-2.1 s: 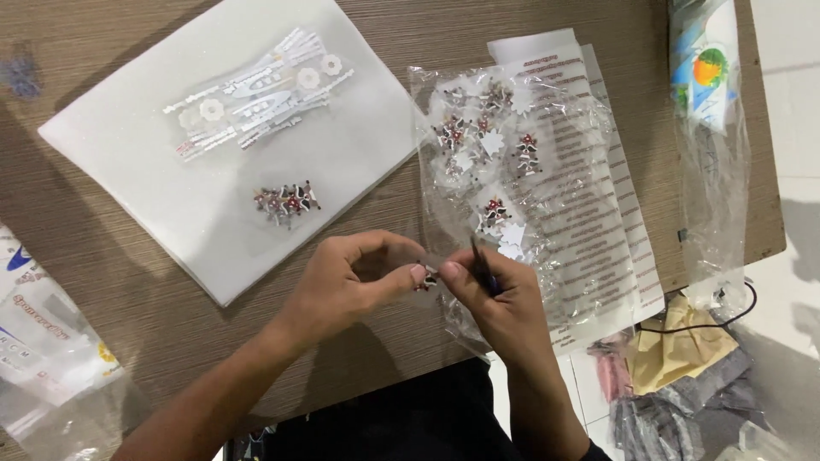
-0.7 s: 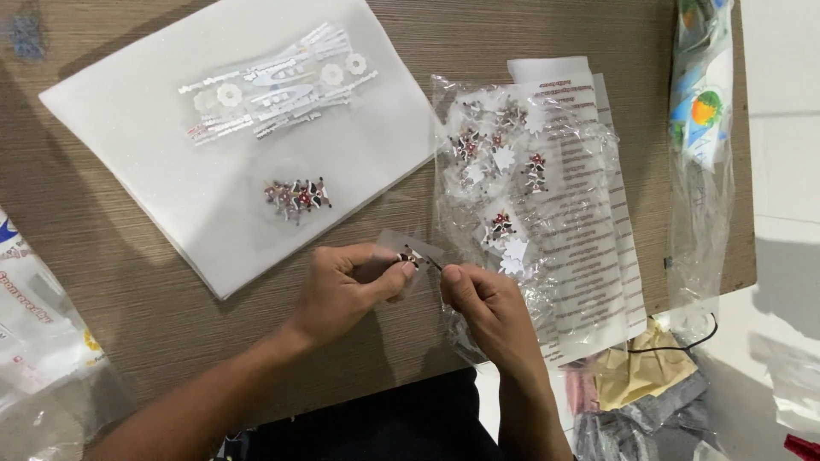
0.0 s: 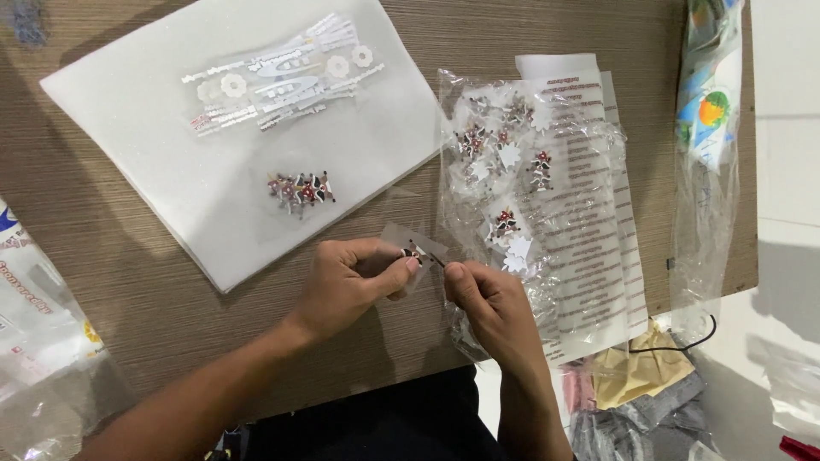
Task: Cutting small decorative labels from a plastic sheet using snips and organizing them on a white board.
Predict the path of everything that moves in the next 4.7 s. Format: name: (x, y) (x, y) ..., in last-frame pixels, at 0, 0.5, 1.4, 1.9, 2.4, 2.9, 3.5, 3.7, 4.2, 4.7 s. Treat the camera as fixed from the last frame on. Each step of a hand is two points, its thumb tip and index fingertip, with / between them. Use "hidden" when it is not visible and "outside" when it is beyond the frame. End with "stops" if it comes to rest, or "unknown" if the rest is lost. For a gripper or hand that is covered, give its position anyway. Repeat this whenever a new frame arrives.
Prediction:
dark blue thread snips: (443, 265) (441, 264) (436, 262) (433, 259) (432, 257) (432, 258) (429, 254) (427, 253) (485, 251) (537, 249)
red and black label on clear film: (413, 252) (413, 252) (413, 255) (414, 256) (415, 258) (417, 263) (418, 267) (418, 270) (344, 206) (317, 187)
left hand: (418, 263)/(419, 265) (417, 265)/(420, 265) (419, 267)/(422, 266) (424, 269)/(423, 272) (423, 270)/(425, 273) (422, 261)/(425, 261) (423, 266)/(426, 264) (425, 270)/(428, 270) (344, 217)/(333, 182) (339, 184)/(306, 144)
right hand: (454, 262)/(450, 306) (453, 262)/(450, 305) (447, 254)/(446, 301) (445, 256)/(444, 299) (445, 254)/(443, 297) (443, 253)/(442, 299) (437, 250)/(437, 292) (437, 252)/(439, 295) (462, 304)/(469, 332) (498, 252)/(528, 220)

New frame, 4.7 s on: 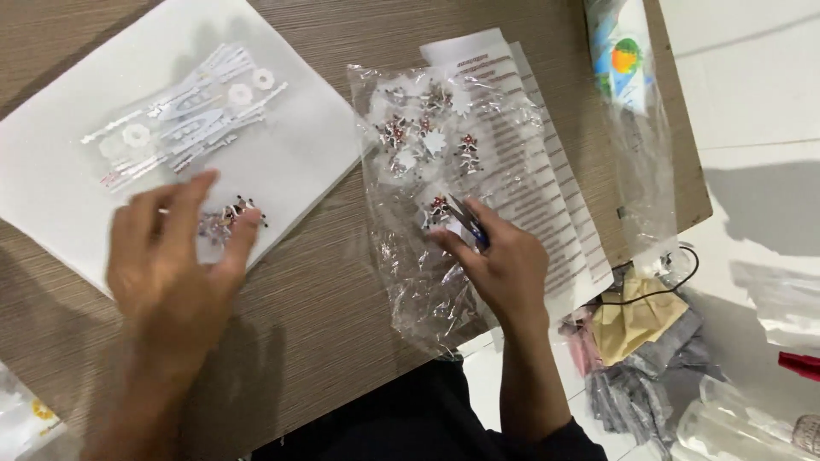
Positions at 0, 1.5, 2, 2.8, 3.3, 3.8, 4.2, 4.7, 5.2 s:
dark blue thread snips: (473, 228) (419, 253) (394, 241) (359, 269) (360, 267) (362, 265) stops
red and black label on clear film: hidden (349, 270) (339, 261) (316, 256) (320, 258) stops
left hand: (254, 208)/(207, 177) (349, 281)/(350, 265) (340, 285)/(340, 274) (328, 268)/(330, 260) (331, 272)/(335, 263) (333, 272)/(337, 263) (333, 273)/(336, 266) (337, 272)/(341, 265) (340, 271)/(342, 267)
right hand: (434, 239)/(462, 201) (384, 283)/(387, 258) (396, 244)/(375, 259) (371, 265)/(365, 311) (371, 263)/(365, 309) (373, 261)/(372, 307) stops

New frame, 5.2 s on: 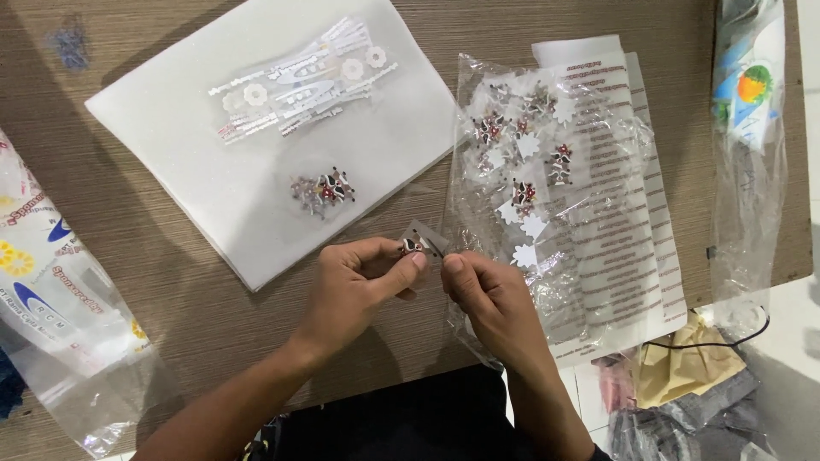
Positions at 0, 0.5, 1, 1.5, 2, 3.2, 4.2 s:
dark blue thread snips: (439, 252) (438, 252) (438, 251) (437, 250) (438, 249) (545, 224) (594, 223)
red and black label on clear film: (416, 243) (418, 246) (420, 248) (424, 252) (424, 253) (334, 184) (334, 184)
red and black label on clear film: (523, 193) (523, 193) (523, 193) (523, 193) (523, 193) (523, 195) (545, 206)
left hand: (426, 259)/(426, 255) (430, 262)/(429, 255) (433, 263)/(432, 258) (438, 269)/(436, 263) (439, 272)/(437, 264) (334, 194)/(304, 156) (397, 238)/(388, 202)
right hand: (451, 255)/(445, 300) (450, 255)/(447, 301) (449, 254)/(449, 299) (447, 250)/(442, 297) (445, 247)/(446, 297) (509, 213)/(550, 183) (559, 215)/(556, 216)

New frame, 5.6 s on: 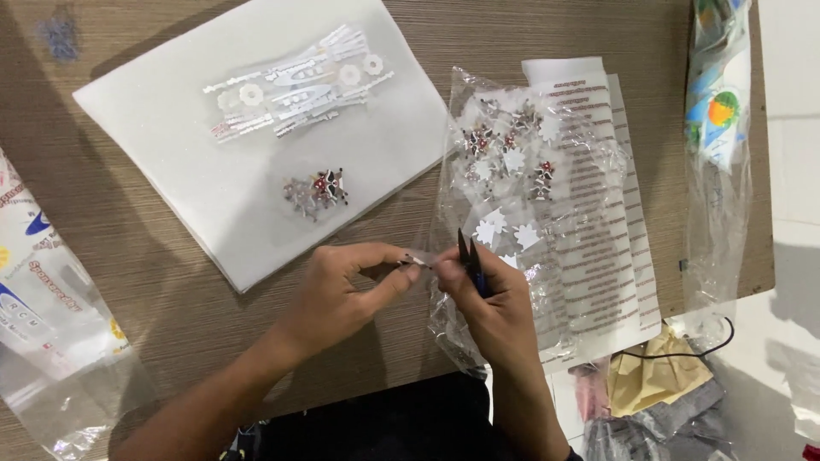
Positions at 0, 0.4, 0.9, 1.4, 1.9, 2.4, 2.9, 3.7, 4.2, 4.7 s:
dark blue thread snips: (473, 265) (442, 271) (433, 269) (434, 270) (433, 269) (431, 268) stops
red and black label on clear film: (419, 261) (403, 254) (401, 257) (404, 256) (405, 255) (407, 257) stops
right hand: (439, 259)/(435, 264) (452, 268)/(444, 309) (442, 268)/(441, 314) (442, 269)/(444, 313) stops

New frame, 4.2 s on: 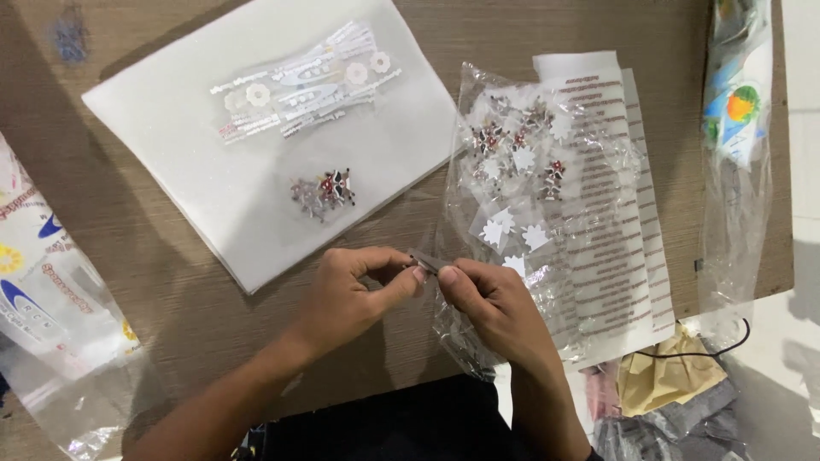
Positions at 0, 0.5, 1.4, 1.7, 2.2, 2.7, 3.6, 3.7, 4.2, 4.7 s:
dark blue thread snips: (433, 269) (432, 269) (438, 272) (439, 274) (434, 273) (433, 272) (431, 270) (430, 270) (430, 270) (466, 261)
left hand: (424, 273)/(426, 275) (421, 273)/(423, 274) (422, 277)/(426, 279) (424, 276)/(425, 280) (425, 281)/(429, 286) stops
right hand: (443, 266)/(451, 311) (444, 266)/(454, 309) (447, 270)/(457, 314) (449, 271)/(455, 316) (445, 270)/(453, 315) (443, 268)/(453, 315) (440, 266)/(451, 312) (440, 266)/(449, 312) (441, 269)/(455, 315) (475, 263)/(477, 310)

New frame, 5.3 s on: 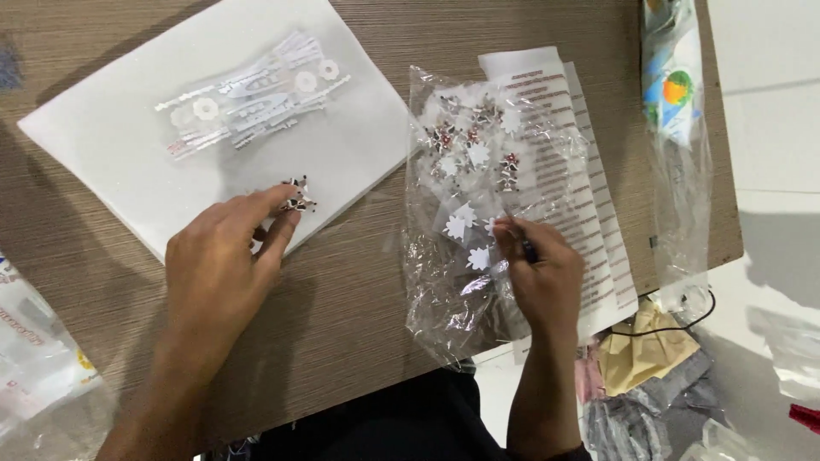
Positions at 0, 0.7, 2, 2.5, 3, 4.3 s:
dark blue thread snips: (527, 247) (469, 243) (445, 259) (405, 257) stops
red and black label on clear film: (457, 227) (451, 224) (377, 253) (371, 248) (373, 251) (381, 256)
left hand: (292, 214)/(293, 190) (356, 241)/(347, 216) (384, 273)/(385, 267) (380, 267)/(382, 260) (382, 272)/(384, 265) (388, 271)/(392, 271)
right hand: (502, 234)/(502, 226) (443, 243)/(463, 210) (448, 235)/(423, 256) (421, 259)/(409, 295) (420, 259)/(411, 300) (419, 258)/(412, 302)

